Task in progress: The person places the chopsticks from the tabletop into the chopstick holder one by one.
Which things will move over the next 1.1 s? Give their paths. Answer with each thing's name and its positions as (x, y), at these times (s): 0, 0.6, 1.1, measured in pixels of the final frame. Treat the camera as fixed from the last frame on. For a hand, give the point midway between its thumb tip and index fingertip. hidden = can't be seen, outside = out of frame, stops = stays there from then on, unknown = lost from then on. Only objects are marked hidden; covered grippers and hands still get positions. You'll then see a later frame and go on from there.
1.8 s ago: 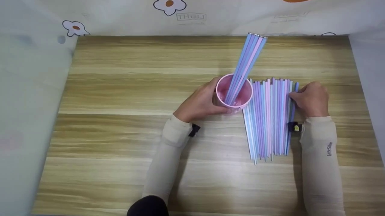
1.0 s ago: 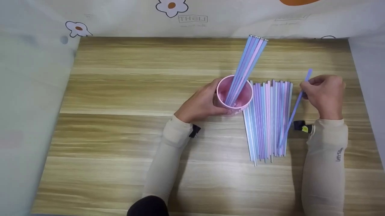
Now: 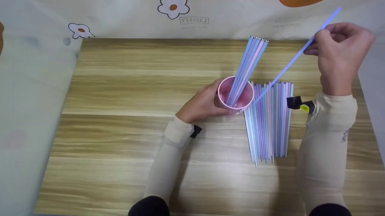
blue chopstick: (296, 57) (272, 62) (256, 75)
right hand: (319, 37) (292, 45) (266, 63)

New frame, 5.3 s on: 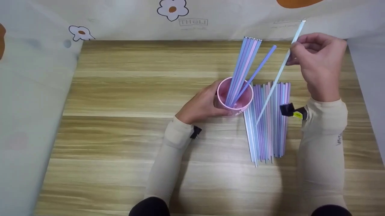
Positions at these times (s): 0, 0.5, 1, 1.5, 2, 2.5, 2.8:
mint green chopstick: (280, 73) (269, 60) (263, 56) (254, 69) (251, 75) stops
right hand: (294, 47) (286, 32) (278, 31) (264, 53) (257, 63) (277, 65) (293, 71)

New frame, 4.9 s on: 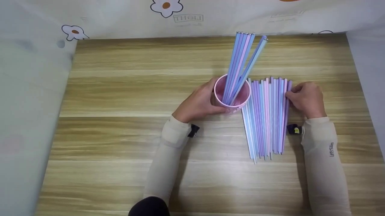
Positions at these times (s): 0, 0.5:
purple chopstick: (286, 116) (290, 106)
right hand: (286, 95) (296, 81)

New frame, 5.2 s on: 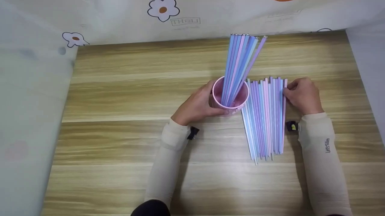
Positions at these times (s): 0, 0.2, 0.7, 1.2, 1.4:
pink chopstick: (284, 116) (284, 116) (287, 112) (290, 91) (291, 82)
right hand: (284, 91) (284, 91) (288, 88) (302, 65) (308, 54)

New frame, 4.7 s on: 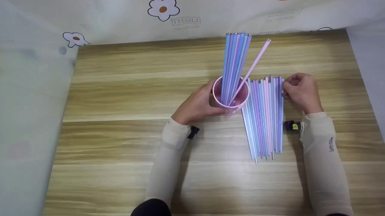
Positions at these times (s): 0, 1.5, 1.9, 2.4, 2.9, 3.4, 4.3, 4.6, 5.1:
light blue chopstick: (282, 116) (285, 112) (283, 98) (288, 66) (275, 52) (256, 63) (246, 71) stops
right hand: (283, 85) (292, 85) (295, 68) (311, 34) (298, 21) (271, 37) (269, 55) (282, 62) (286, 77)

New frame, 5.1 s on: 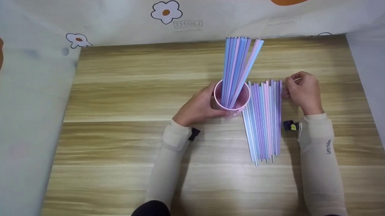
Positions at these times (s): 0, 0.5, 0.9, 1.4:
right hand: (286, 81) (279, 90) stops

